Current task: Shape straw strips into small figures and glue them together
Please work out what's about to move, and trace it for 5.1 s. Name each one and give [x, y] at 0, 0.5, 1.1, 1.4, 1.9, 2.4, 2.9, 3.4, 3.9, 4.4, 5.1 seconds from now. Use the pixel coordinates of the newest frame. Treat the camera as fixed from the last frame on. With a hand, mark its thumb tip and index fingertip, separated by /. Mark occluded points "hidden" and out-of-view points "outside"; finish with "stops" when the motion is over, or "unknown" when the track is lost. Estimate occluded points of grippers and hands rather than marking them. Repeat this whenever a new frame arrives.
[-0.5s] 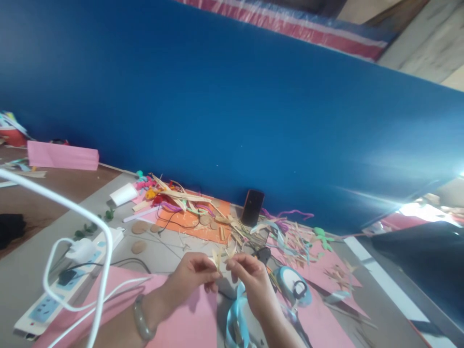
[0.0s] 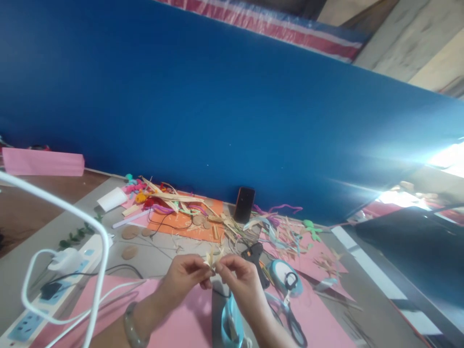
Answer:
black hot glue gun: [254, 261] [254, 261] [254, 261] [254, 261] [254, 261] [254, 261] [253, 256] [277, 262] [243, 282] [236, 277] [237, 276]
right hand: [217, 262]/[217, 274] [215, 264]/[214, 277] [214, 265]/[214, 276] [214, 264]/[213, 275] [215, 266]/[214, 278] [232, 265]/[233, 271] [258, 271]/[258, 263] [271, 271]/[273, 263] [242, 295]/[239, 292] [238, 292]/[239, 291] [238, 291]/[235, 282]

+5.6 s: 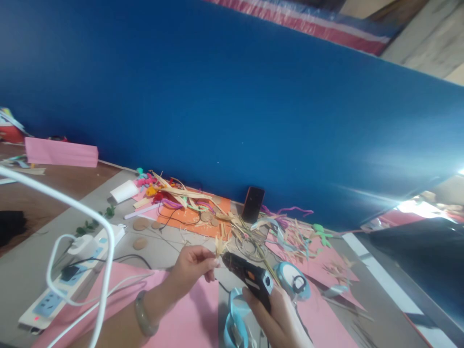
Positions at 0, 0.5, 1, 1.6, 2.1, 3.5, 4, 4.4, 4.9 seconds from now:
small straw figure: [220, 248] [220, 249] [221, 249] [221, 250] [220, 249] [222, 257] [225, 262] stops
black hot glue gun: [249, 274] [246, 277] [247, 276] [247, 278] [289, 277] [260, 257] stops
left hand: [219, 259]/[218, 265] [219, 260]/[215, 266] [219, 260]/[216, 266] [219, 261]/[216, 266] [219, 260]/[216, 265] [226, 269]/[219, 274] [226, 273]/[221, 277] stops
right hand: [246, 287]/[243, 285] [245, 291]/[243, 288] [245, 289]/[245, 290] [246, 289]/[247, 295] [284, 282]/[276, 277] [251, 273]/[248, 263] [231, 274]/[227, 280] [229, 275]/[228, 284] [229, 278]/[224, 279]

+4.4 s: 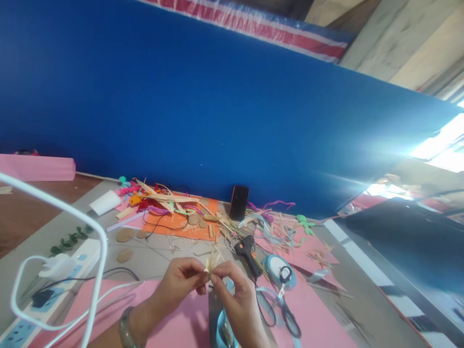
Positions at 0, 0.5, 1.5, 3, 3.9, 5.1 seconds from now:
small straw figure: [209, 265] [208, 263] [205, 263] [204, 257] [224, 324] [225, 325]
left hand: [210, 274]/[208, 280] [209, 272]/[207, 279] [206, 268]/[201, 278] [204, 269]/[199, 273] [212, 333]/[217, 325] [211, 346]/[215, 326]
right hand: [213, 274]/[213, 284] [213, 278]/[209, 279] [209, 282]/[205, 272] [330, 271]/[323, 293] [229, 248]/[226, 244] [225, 224]/[225, 229]

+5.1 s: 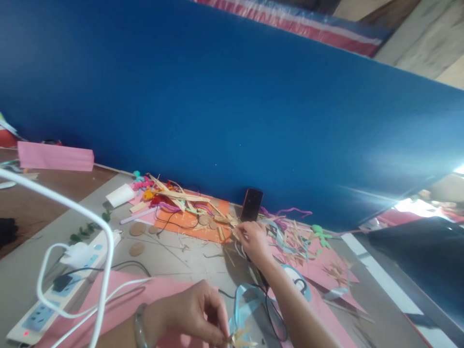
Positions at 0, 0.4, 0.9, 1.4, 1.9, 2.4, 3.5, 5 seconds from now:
small straw figure: [241, 339] [240, 338] [240, 341] [237, 343] [231, 336] [229, 328] [218, 302] [220, 263]
short thin straw strip: [236, 226] [258, 211] [281, 223] hidden hidden hidden hidden [240, 281]
left hand: outside/[229, 338] outside/[231, 343] outside/[231, 344] outside/[224, 341] outside/[220, 336] [220, 347]/[217, 330] [219, 327]/[213, 316] [226, 275]/[218, 279]
right hand: [239, 229]/[237, 233] [264, 220]/[260, 218] [289, 226]/[300, 244] [350, 232]/[359, 245] [358, 262]/[348, 261] [240, 311]/[226, 296] [248, 294]/[251, 305] [248, 301]/[235, 294]

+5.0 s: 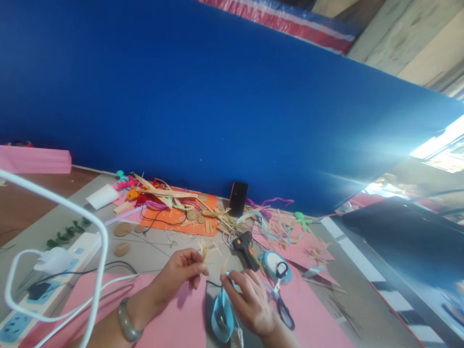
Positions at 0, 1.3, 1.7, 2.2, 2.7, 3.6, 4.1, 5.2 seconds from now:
small straw figure: [204, 253] [222, 311] [221, 311] [221, 305] [220, 308] [220, 296] [209, 273] [205, 278]
short thin straw strip: [224, 268] [234, 258] [247, 251] [243, 257] [251, 260] [254, 255] [251, 260] [243, 270]
left hand: [209, 264]/[202, 268] [213, 318]/[212, 312] [211, 322]/[212, 313] [211, 317]/[210, 308] [210, 320]/[211, 311] [210, 313]/[209, 302] [208, 283]/[203, 284] [201, 289]/[197, 295]
right hand: [232, 285]/[219, 280] [238, 264]/[240, 266] [246, 257]/[246, 261] [244, 261]/[244, 268] [254, 260]/[256, 266] [256, 257]/[255, 259] [254, 266]/[254, 269] [245, 270]/[246, 277]

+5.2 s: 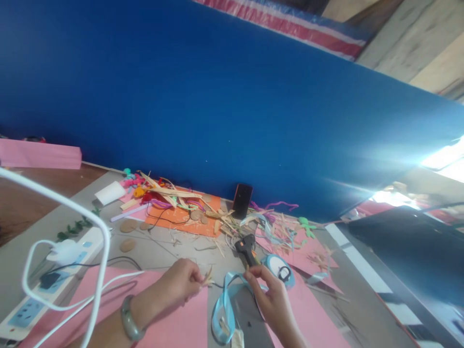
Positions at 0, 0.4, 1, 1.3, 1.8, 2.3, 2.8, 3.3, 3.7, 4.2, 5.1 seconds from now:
short thin straw strip: [246, 272] [241, 274] [230, 276] [226, 277] [227, 278] [225, 279] [224, 278] [220, 265] [201, 250] [198, 248] [200, 244]
left hand: [203, 289]/[199, 294] [193, 284]/[197, 281] [199, 270]/[195, 283] [195, 272]/[195, 282] [193, 273]/[201, 273] [196, 271]/[199, 280] [193, 261]/[194, 272] [198, 246]/[201, 253] [198, 246]/[194, 250] [197, 246]/[192, 253] [199, 245]/[198, 250]
right hand: [248, 272]/[248, 279] [243, 273]/[243, 280] [232, 271]/[233, 281] [228, 272]/[230, 281] [228, 272]/[230, 282] [226, 273]/[228, 283] [225, 271]/[227, 282] [222, 259]/[224, 266] [202, 247]/[207, 250] [199, 245]/[204, 248] [203, 242]/[205, 246]

